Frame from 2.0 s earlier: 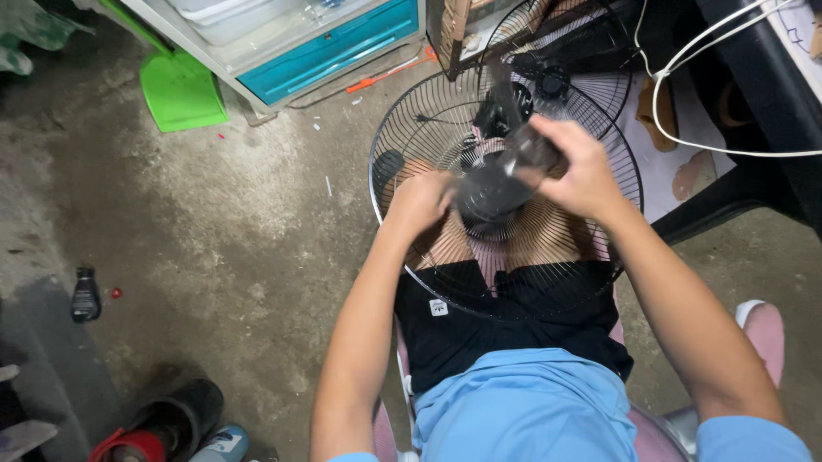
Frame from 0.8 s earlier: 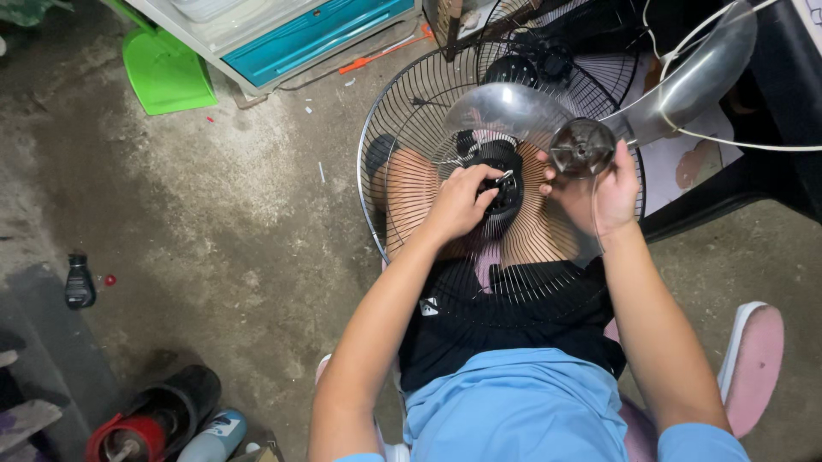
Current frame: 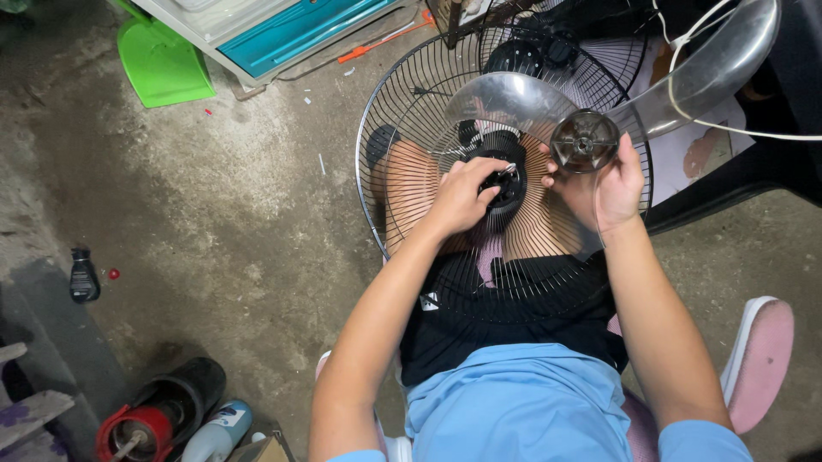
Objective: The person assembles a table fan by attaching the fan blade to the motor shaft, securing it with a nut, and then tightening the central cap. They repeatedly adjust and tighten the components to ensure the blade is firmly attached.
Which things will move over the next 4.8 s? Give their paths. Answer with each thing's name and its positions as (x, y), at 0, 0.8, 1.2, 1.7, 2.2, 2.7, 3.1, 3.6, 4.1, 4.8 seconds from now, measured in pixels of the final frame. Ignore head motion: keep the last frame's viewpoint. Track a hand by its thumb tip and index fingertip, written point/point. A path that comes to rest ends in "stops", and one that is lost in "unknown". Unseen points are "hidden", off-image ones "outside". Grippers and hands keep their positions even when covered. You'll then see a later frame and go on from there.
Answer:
translucent three-blade fan propeller: (584, 141) (588, 139) (576, 144) (577, 141) (578, 146) (573, 152) (578, 155) (582, 154) (590, 140) (558, 135)
left hand: (498, 191)/(507, 165) (506, 181)/(496, 169) (506, 180)/(499, 171) (497, 190)/(498, 157) (489, 182)/(490, 166) (490, 186)/(482, 173) (490, 187)/(489, 173) stops
right hand: (632, 132)/(569, 132) (632, 131)/(575, 129) (619, 137)/(564, 132) (618, 130)/(563, 129) (621, 145)/(571, 140) (615, 153)/(567, 150) (622, 156)/(570, 153) (624, 153)/(570, 155) (584, 178)/(596, 194) (492, 193)/(507, 177)

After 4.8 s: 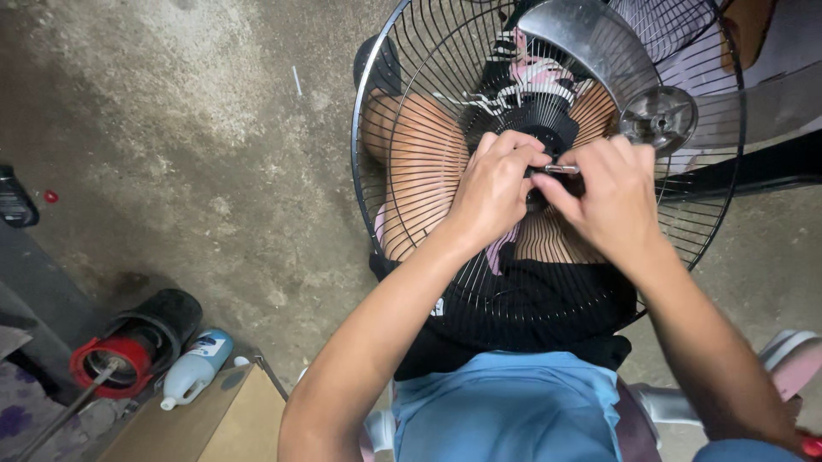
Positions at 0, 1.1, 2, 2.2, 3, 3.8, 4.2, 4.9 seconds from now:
translucent three-blade fan propeller: (659, 121) (659, 121) (659, 121) (659, 121) (659, 121) (659, 121) (659, 121) (642, 117)
left hand: (527, 184)/(544, 161) (528, 183)/(537, 143) (529, 182)/(532, 148) (530, 183)/(532, 146) (531, 184)/(538, 131) (523, 192)/(536, 136) (522, 190)/(534, 136) (554, 179)/(564, 152)
right hand: (540, 185)/(565, 169) (557, 169)/(565, 172) (558, 168)/(568, 169) (557, 169)/(568, 168) (554, 177)/(582, 179) (565, 167)/(562, 156) (551, 162)/(575, 175) (652, 134)/(653, 157)

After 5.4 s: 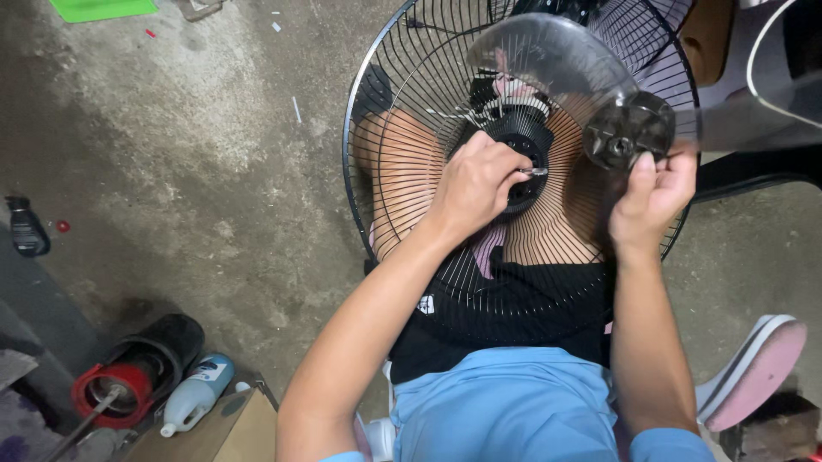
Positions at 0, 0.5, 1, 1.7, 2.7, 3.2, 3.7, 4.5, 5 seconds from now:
translucent three-blade fan propeller: (629, 132) (596, 144) (559, 163) (537, 168) (543, 161) (546, 164) (551, 177) (559, 167) (554, 156)
left hand: (524, 176)/(525, 165) (526, 174)/(528, 161) (513, 174)/(518, 161) (521, 155)/(507, 142) (526, 159)/(506, 149) (525, 247)/(522, 249) (508, 175)/(489, 155) (506, 151)/(494, 138) (496, 159)/(462, 168)
right hand: (642, 157)/(650, 147) (599, 171)/(635, 153) (571, 176)/(585, 175) (552, 197)/(556, 182) (559, 171)/(555, 155) (587, 177)/(592, 152) (710, 151)/(703, 149) (636, 198)/(637, 199) (634, 211)/(638, 206)

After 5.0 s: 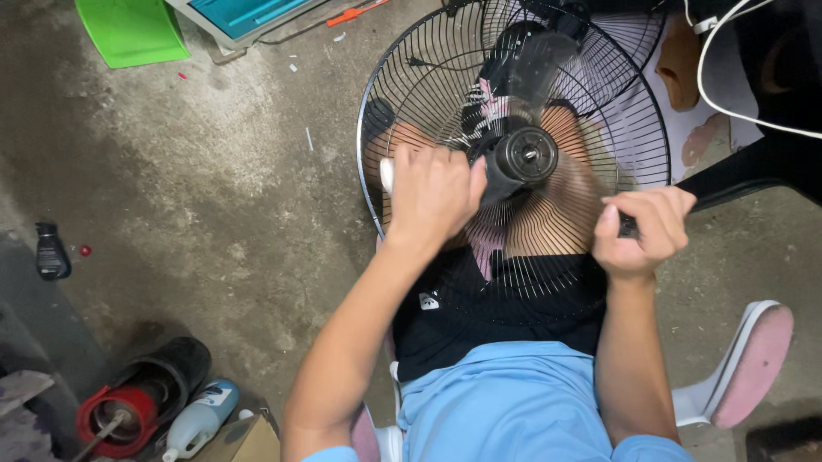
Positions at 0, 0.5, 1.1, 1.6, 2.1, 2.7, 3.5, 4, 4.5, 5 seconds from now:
left hand: (482, 163)/(454, 174) (485, 157)/(463, 177) (478, 154)/(469, 123) (483, 161)/(473, 120) (488, 155)/(472, 166) (471, 151)/(464, 116) (474, 153)/(461, 110) (575, 333)/(589, 333) (477, 145)/(473, 118) (504, 176)/(487, 121)
right hand: (606, 204)/(609, 199) (602, 212)/(606, 218) (568, 213)/(571, 210) (546, 215)/(557, 186) (590, 210)/(603, 182) (551, 203)/(558, 174) (557, 175)/(538, 154) stops

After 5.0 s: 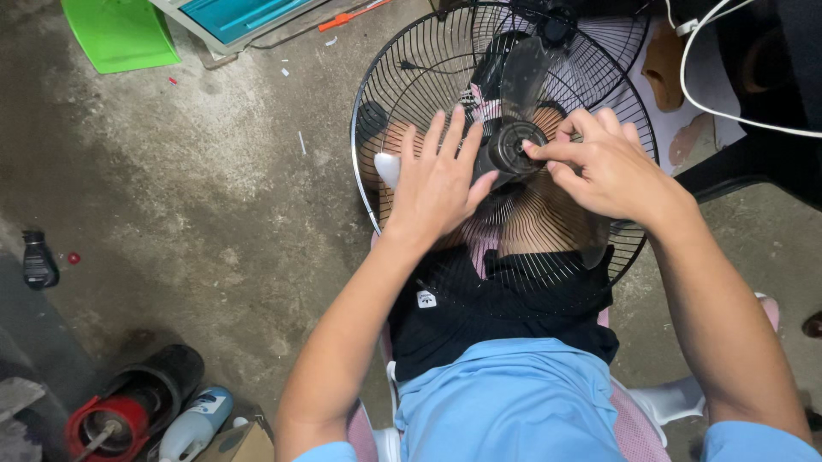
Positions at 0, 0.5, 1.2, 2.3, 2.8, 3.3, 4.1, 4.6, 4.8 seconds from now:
round dark blade cap: hidden hidden hidden hidden outside (575, 154) (514, 138) (521, 136) (522, 133)
left hand: (495, 177)/(477, 125) (475, 145)/(456, 129) (437, 122)/(430, 115) (491, 177)/(510, 134) (486, 179)/(503, 135) (489, 176)/(495, 130) (493, 173)/(488, 126) (492, 172)/(487, 119) (493, 171)/(491, 113)
right hand: (551, 172)/(529, 155) (533, 155)/(534, 142) (532, 152)/(536, 140) outside outside (605, 128)/(572, 133) (517, 149)/(510, 123) (499, 128)/(547, 128) (507, 123)/(555, 135)

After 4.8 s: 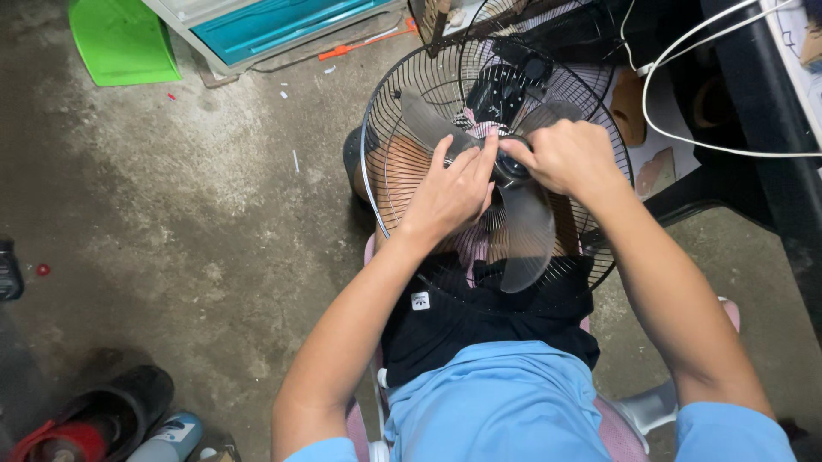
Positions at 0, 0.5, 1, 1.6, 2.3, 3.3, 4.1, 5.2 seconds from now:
left hand: (491, 187)/(492, 133) (489, 181)/(490, 130) (478, 171)/(488, 131) (480, 168)/(491, 134) (468, 164)/(472, 130) (463, 157)/(478, 131) (516, 216)/(491, 196) (459, 174)/(479, 160)
right hand: (504, 145)/(545, 159) (516, 157)/(536, 145) (516, 148)/(547, 142) (505, 153)/(535, 150) (514, 164)/(528, 148) (529, 165)/(531, 141) (502, 148)/(541, 153) (510, 160)/(530, 145)

